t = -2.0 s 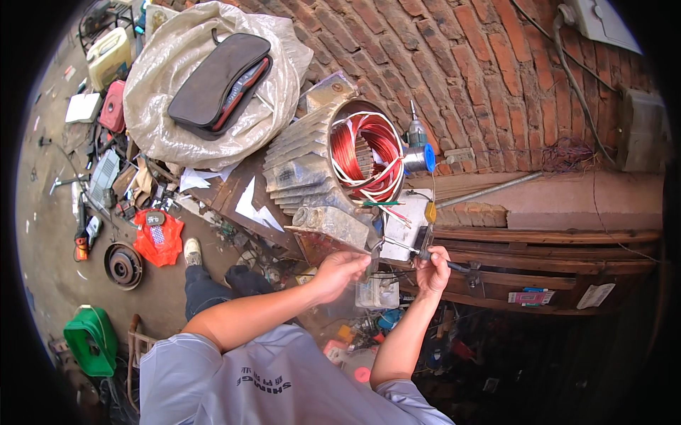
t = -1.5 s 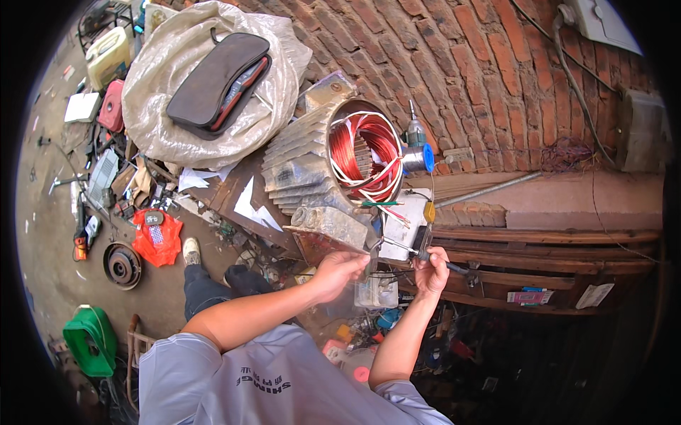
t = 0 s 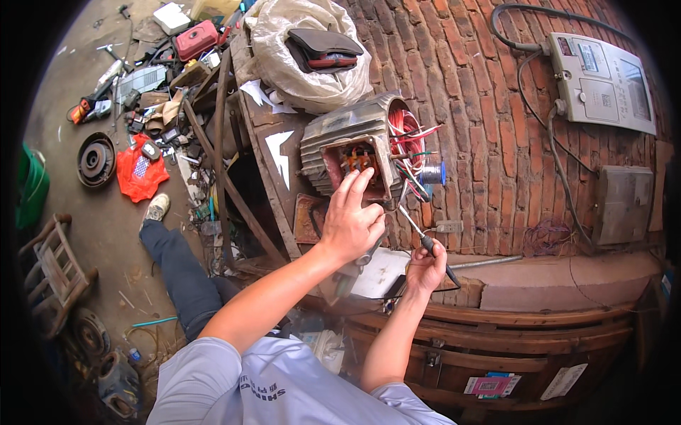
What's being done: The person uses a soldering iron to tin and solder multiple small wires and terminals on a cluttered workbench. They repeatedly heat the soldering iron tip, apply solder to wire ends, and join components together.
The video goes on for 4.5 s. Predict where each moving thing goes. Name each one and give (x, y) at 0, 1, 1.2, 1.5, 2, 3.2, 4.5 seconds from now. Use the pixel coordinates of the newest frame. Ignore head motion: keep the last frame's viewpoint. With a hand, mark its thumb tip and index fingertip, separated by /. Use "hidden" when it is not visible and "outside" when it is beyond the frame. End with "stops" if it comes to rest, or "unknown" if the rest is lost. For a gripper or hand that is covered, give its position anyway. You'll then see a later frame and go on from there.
left hand: (381, 218)/(376, 213) (377, 218)/(374, 213) (376, 217)/(373, 212) (377, 218)/(374, 212) (378, 217)/(375, 212) (367, 225)/(364, 221) (376, 222)/(372, 220)

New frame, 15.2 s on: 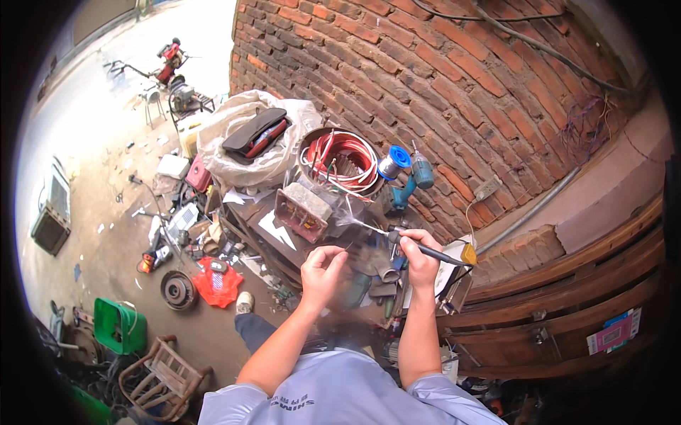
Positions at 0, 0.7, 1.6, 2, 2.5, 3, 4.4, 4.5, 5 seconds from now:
black-handled soldering iron: (397, 238) (393, 236) (410, 261) (415, 269) (400, 260) (398, 255) (388, 260) (389, 258) (413, 249)
thin solder wire: (349, 251) (346, 253) (376, 273) (376, 281) (386, 279) (378, 271) (374, 271) (374, 268) (389, 262)
left hand: (344, 256)/(342, 251) (344, 258)/(344, 256) (366, 281)/(366, 275) (367, 279)/(368, 276) (383, 293)/(377, 288) (372, 284)/(369, 276) (373, 278)/(368, 269) (369, 279)/(367, 268) (386, 276)/(389, 267)
right hand: (402, 239)/(401, 233) (399, 236)/(397, 231) (412, 275)/(412, 263) (410, 289)/(409, 277) (386, 275)/(407, 270) (379, 268)/(404, 261) (371, 274)/(393, 267) (371, 274)/(393, 267) (389, 267)/(417, 256)

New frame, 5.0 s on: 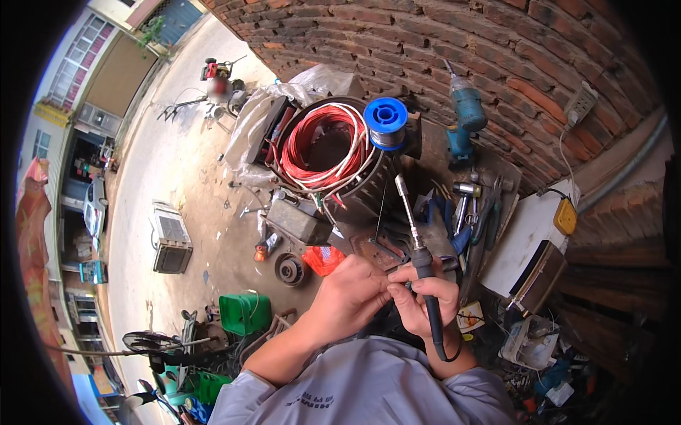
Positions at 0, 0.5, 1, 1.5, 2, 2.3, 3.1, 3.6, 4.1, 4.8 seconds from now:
black-handled soldering iron: (422, 262) (486, 257) (445, 306) (348, 310) (333, 290) (324, 283) (324, 287) (315, 279) stops
thin solder wire: (386, 283) (424, 268) (350, 179) (333, 188) (335, 201) (336, 205) (330, 201) (339, 221) stops
left hand: (390, 295)/(394, 283) (392, 269)/(409, 260) (323, 168)/(338, 168) (324, 175)/(330, 177) (327, 187)/(336, 190) (328, 193)/(336, 195) (315, 178)/(325, 186) (331, 197)/(340, 210) (334, 202)/(344, 211) (338, 205)/(347, 211)
right hand: (385, 290)/(417, 280) (434, 273)/(473, 280) (436, 336)/(462, 313) (332, 319)/(351, 318) (320, 300)/(334, 298) (310, 289)/(322, 291) (311, 291)/(322, 296) (306, 284)/(310, 290) stops

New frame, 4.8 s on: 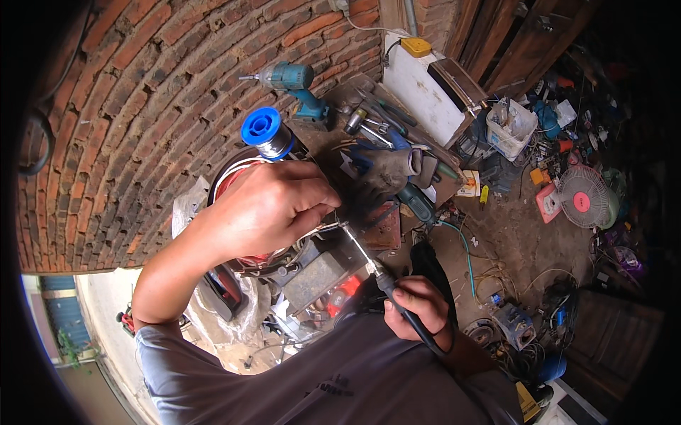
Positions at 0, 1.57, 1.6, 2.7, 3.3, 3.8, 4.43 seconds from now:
thin solder wire: (338, 216) (335, 214) (335, 214) (333, 215) (335, 214) (336, 214) (328, 204)
left hand: (321, 213)/(331, 204) (311, 211)/(327, 202) (311, 212)/(327, 203) (308, 215)/(324, 206) (312, 215)/(325, 206) (314, 215)/(327, 206) (312, 198)/(318, 192)
right hand: (386, 299)/(397, 288) (383, 299)/(392, 285) (383, 298)/(392, 285) (374, 301)/(382, 292) (377, 299)/(384, 289) stops

